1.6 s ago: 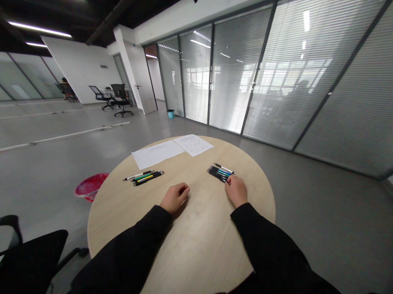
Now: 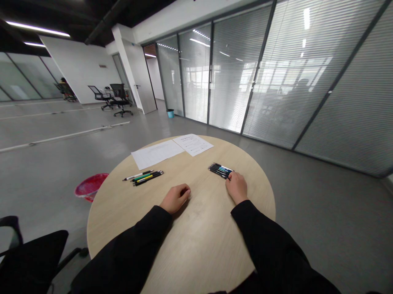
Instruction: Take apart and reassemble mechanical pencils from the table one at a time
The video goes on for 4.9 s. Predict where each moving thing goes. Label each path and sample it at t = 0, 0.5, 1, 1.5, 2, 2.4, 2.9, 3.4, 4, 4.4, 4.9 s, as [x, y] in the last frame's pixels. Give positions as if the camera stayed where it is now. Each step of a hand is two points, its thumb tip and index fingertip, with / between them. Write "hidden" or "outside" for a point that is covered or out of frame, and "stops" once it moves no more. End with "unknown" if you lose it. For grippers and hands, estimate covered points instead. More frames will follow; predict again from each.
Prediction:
black mechanical pencil: [149, 178] [149, 178] [149, 178] [149, 178] [151, 176] [155, 176] [159, 181] [172, 177] [187, 182] [192, 184] [194, 183]
left hand: [191, 191]/[191, 196] [191, 192]/[190, 196] [190, 190]/[189, 194] [166, 182]/[165, 179] [158, 181]/[157, 177] [155, 181]/[156, 177] [156, 181]/[159, 179] [170, 180]/[175, 176] [189, 182]/[187, 181] [192, 184]/[189, 184] [187, 182]/[186, 181]
right hand: [230, 179]/[229, 178] [229, 179]/[229, 178] [229, 179]/[229, 176] [221, 182]/[220, 179] [219, 184]/[217, 180] [217, 184]/[215, 181] [216, 185]/[214, 182] [213, 187]/[210, 184] [196, 195]/[195, 186] [199, 191]/[198, 190] [204, 188]/[201, 186]

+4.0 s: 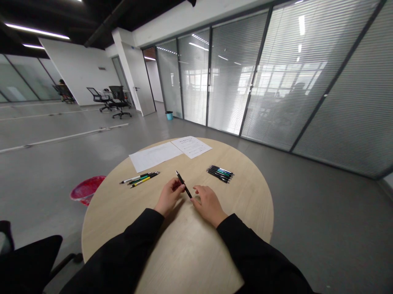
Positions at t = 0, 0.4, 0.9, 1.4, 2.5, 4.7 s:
black mechanical pencil: [184, 185] [189, 188] [191, 187] stops
right hand: [193, 199]/[193, 190] [197, 195]/[195, 193] [202, 191]/[199, 189] [207, 188]/[204, 185] [209, 186]/[207, 185] unknown

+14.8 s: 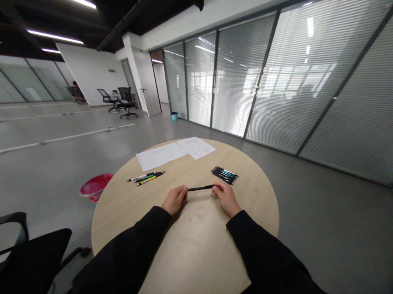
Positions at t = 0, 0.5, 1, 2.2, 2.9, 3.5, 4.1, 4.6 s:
left hand: [189, 187]/[185, 199] [186, 186]/[185, 192] [188, 188]/[188, 191] [188, 187]/[186, 193] [188, 186]/[186, 193] [189, 187]/[186, 194] [185, 184]/[182, 188] [181, 182]/[178, 183]

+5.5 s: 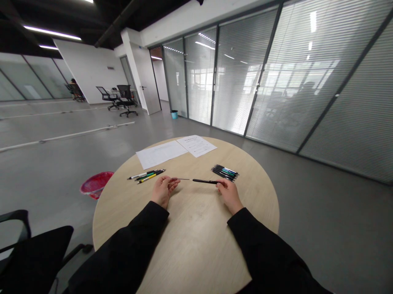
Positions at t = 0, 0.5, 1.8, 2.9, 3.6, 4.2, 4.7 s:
black mechanical pencil: [206, 181] [210, 182] [203, 185] [204, 186] [201, 183] [199, 183] [198, 182]
thin inner refill tube: [181, 179] [182, 178] [194, 188] [198, 191] [196, 190] stops
left hand: [171, 178]/[169, 179] [172, 178]/[170, 179] [186, 185]/[182, 185] [185, 184]/[181, 185] [195, 191]/[192, 192] [184, 189]/[184, 190] [184, 192]/[185, 191]
right hand: [218, 183]/[215, 182] [218, 186]/[214, 183] [207, 192]/[206, 193] [211, 194]/[210, 197] [197, 193]/[197, 194] [199, 188]/[199, 191] [199, 187]/[199, 190]

